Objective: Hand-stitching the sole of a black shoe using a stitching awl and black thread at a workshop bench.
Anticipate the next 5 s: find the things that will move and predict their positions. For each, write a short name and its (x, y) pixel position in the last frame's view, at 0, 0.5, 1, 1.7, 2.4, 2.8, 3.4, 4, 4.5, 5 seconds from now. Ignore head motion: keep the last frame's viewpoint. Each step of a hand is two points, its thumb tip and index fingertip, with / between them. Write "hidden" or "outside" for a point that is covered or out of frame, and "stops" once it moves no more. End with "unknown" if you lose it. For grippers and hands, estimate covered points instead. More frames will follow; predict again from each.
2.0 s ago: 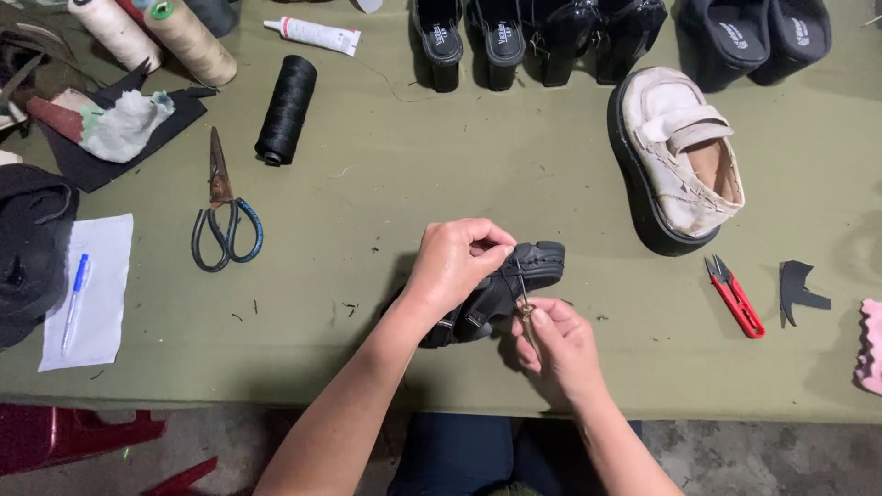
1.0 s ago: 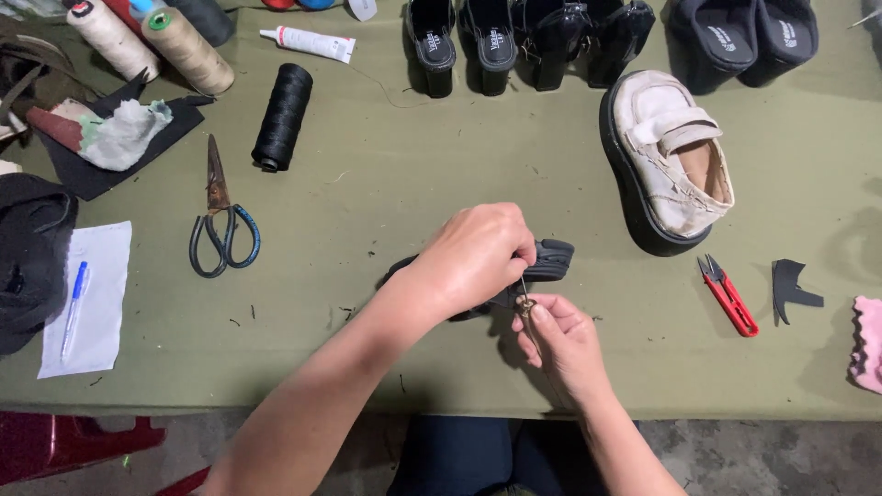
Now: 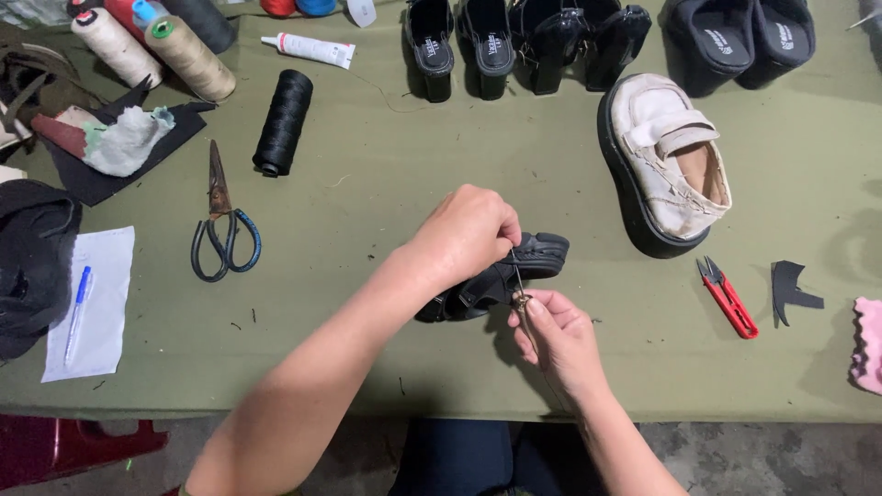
black sandal: (482, 281) (484, 273) (477, 271) (470, 264) (479, 282) (478, 279) (484, 272) (488, 254) stops
wooden-handled stitching awl: (524, 307) (523, 306) (521, 308) (518, 305) (516, 308) (513, 311) (519, 305) (548, 296) stops
strand of black thread: (511, 251) (498, 261) (496, 255) (504, 260) (502, 253) (500, 250) (498, 261) hidden hidden (539, 247)
left hand: (499, 240)/(509, 252) (468, 268)/(481, 271) (481, 264)/(479, 253) (488, 275)/(494, 279) (505, 228)/(502, 244) (472, 228)/(489, 245) (470, 257)/(482, 271) (522, 254)/(520, 255) (530, 255)/(528, 260) (525, 247)/(529, 247)
right hand: (529, 301)/(517, 295) (529, 299)/(516, 293) (528, 303)/(515, 298) (524, 303)/(515, 297) (522, 306)/(513, 300) (520, 310)/(511, 303) (526, 305)/(515, 299) (541, 296)/(547, 275) stops

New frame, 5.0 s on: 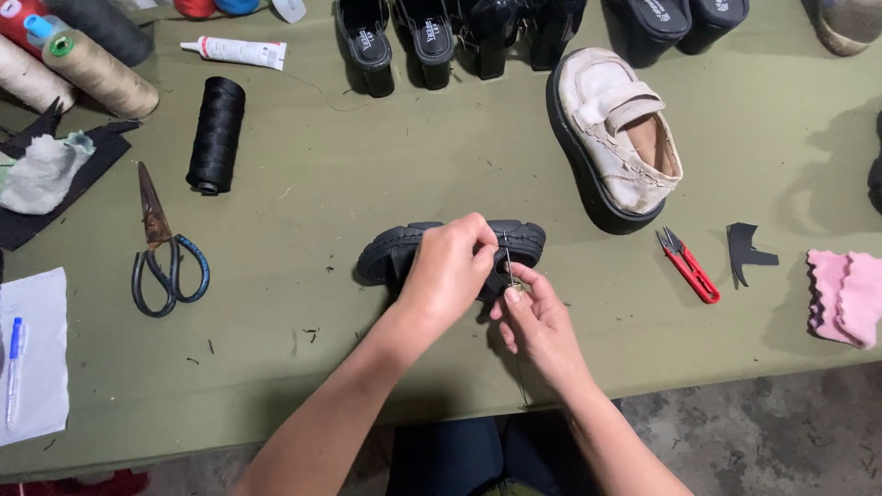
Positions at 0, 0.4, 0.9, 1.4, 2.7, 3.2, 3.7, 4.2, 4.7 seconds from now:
left hand: (485, 244)/(489, 243) (482, 241)/(500, 229) (486, 264)/(490, 234) (499, 263)/(493, 242) (489, 246)/(489, 227) (491, 249)/(489, 230) stops
right hand: (513, 291)/(508, 266) (511, 291)/(508, 265) (515, 291)/(513, 263) (516, 294)/(511, 260) (514, 293)/(516, 256) (521, 289)/(500, 288) (506, 298)/(512, 285) (529, 292)/(501, 294) (510, 305)/(526, 296)

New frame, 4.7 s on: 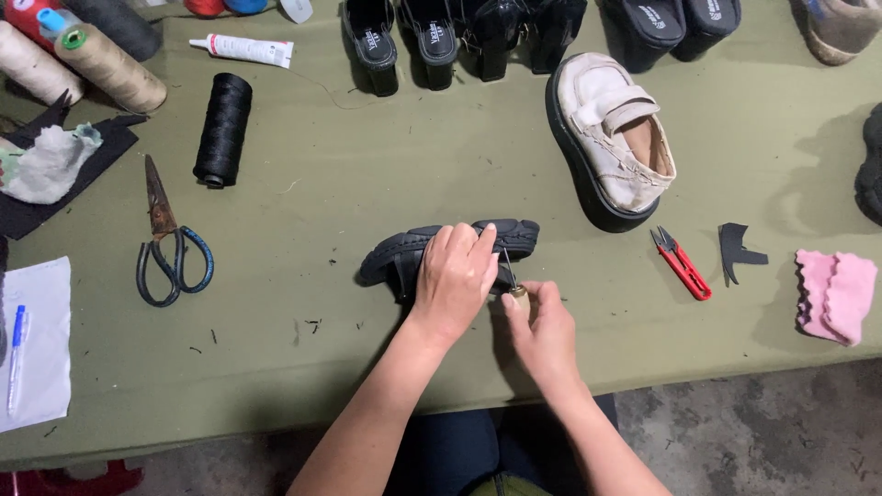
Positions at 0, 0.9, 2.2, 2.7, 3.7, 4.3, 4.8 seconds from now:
black sandal: (448, 254) (448, 252) (446, 242) stops
wooden-handled stitching awl: (520, 293) (529, 301) (518, 288) (524, 269) (528, 267) (533, 280) (534, 282)
left hand: (492, 250)/(491, 227) (490, 252)/(489, 229) (490, 233)/(487, 217) (484, 219)/(481, 201) (485, 227)/(481, 206) (487, 234)/(485, 209) (488, 236)/(486, 211)
right hand: (508, 300)/(523, 292) (512, 304)/(530, 296) (513, 298)/(513, 282) (523, 281)/(533, 260) (518, 279)/(537, 257) (519, 296)/(545, 272) (526, 295)/(545, 283)

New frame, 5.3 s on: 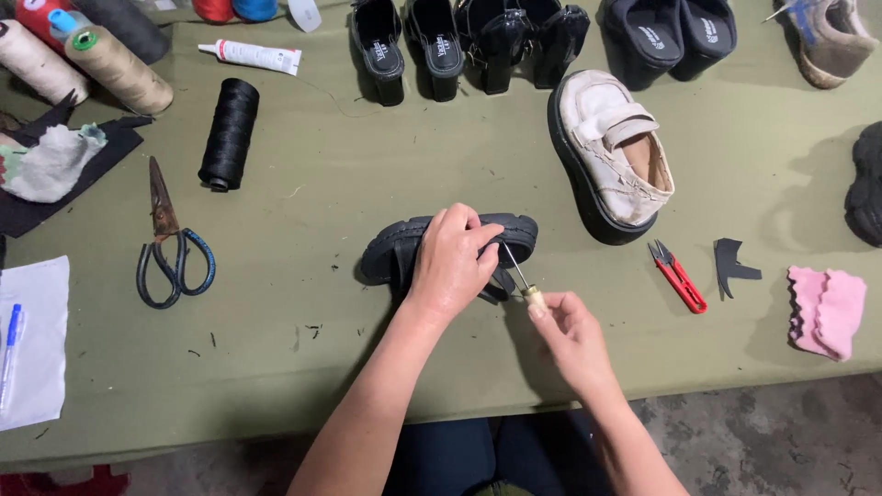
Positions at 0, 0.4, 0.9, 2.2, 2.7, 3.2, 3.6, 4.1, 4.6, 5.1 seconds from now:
wooden-handled stitching awl: (535, 300) (527, 300) (526, 290) (523, 308) (523, 293) (505, 308) (501, 311) (500, 309) (495, 306) (513, 305)
right hand: (533, 311)/(535, 306) (535, 303)/(520, 305) (522, 295)/(526, 289) (530, 299)/(507, 311) (511, 303)/(532, 291) (505, 307)/(501, 311) (505, 307)/(489, 312) (512, 312)/(501, 318) (508, 306)/(491, 315) (521, 297)/(500, 308)

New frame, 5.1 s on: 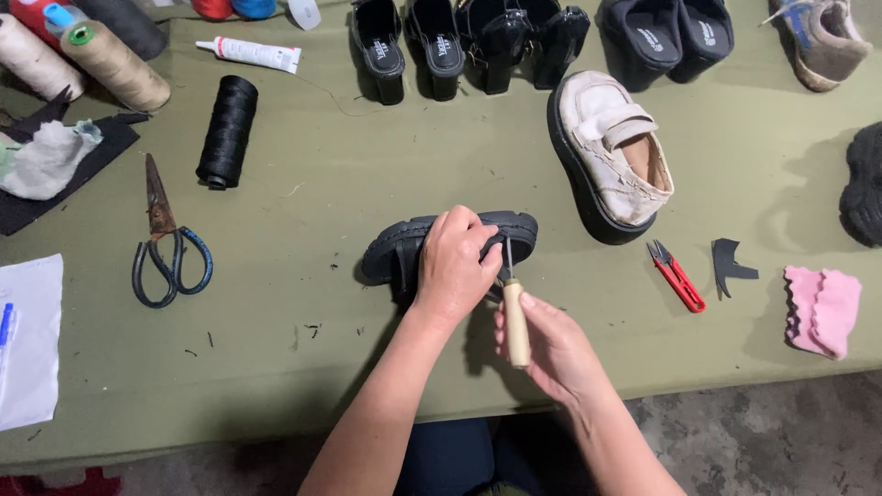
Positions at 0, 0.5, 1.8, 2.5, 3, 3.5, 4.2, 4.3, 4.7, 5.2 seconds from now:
wooden-handled stitching awl: (514, 303) (526, 302) (553, 278) (550, 283) (546, 289) (534, 294) (525, 309) (524, 307) (525, 295) (524, 297)
right hand: (521, 295)/(501, 306) (504, 329)/(534, 297) (559, 284)/(555, 278) (537, 295)/(556, 270) (541, 292)/(545, 279) (530, 292)/(528, 273) (519, 304)/(514, 281) (521, 300)/(514, 281) (506, 302)/(530, 277) (511, 304)/(522, 286)

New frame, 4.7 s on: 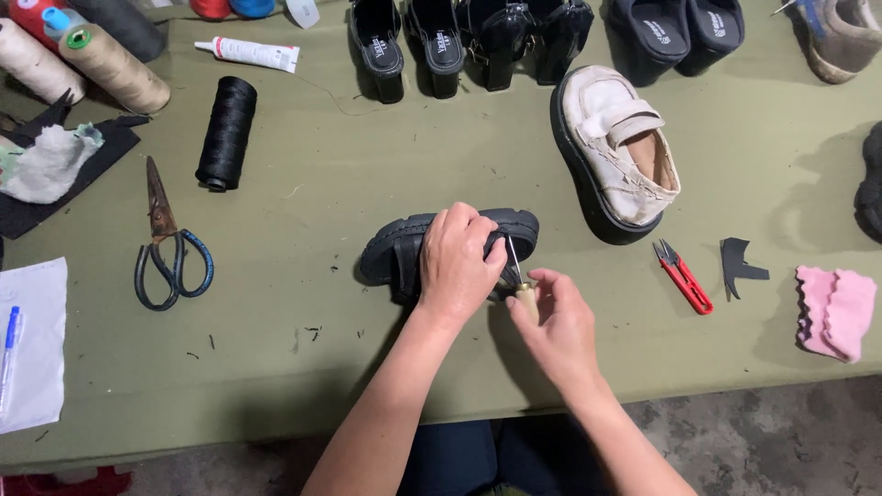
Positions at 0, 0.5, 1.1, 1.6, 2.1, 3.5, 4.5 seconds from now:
black sandal: (448, 249) (448, 250) (448, 250) (448, 250) (448, 251) (453, 272) (464, 275)
wooden-handled stitching awl: (526, 298) (525, 300) (538, 291) (557, 272) (569, 258) (568, 242) (569, 256)
strand of black thread: (532, 319) (532, 319) (532, 319) (532, 319) (532, 319) hidden (527, 278)
left hand: (496, 241)/(491, 232) (497, 244)/(490, 234) (497, 245)/(491, 235) (495, 245)/(490, 235) (495, 245)/(490, 236) (506, 284)/(501, 270) (468, 291)/(460, 253)
right hand: (507, 305)/(531, 279) (512, 307)/(523, 288) (525, 297)/(526, 281) (556, 283)/(561, 268) (583, 261)/(586, 258) (533, 274)/(542, 229) (526, 288)/(525, 288)

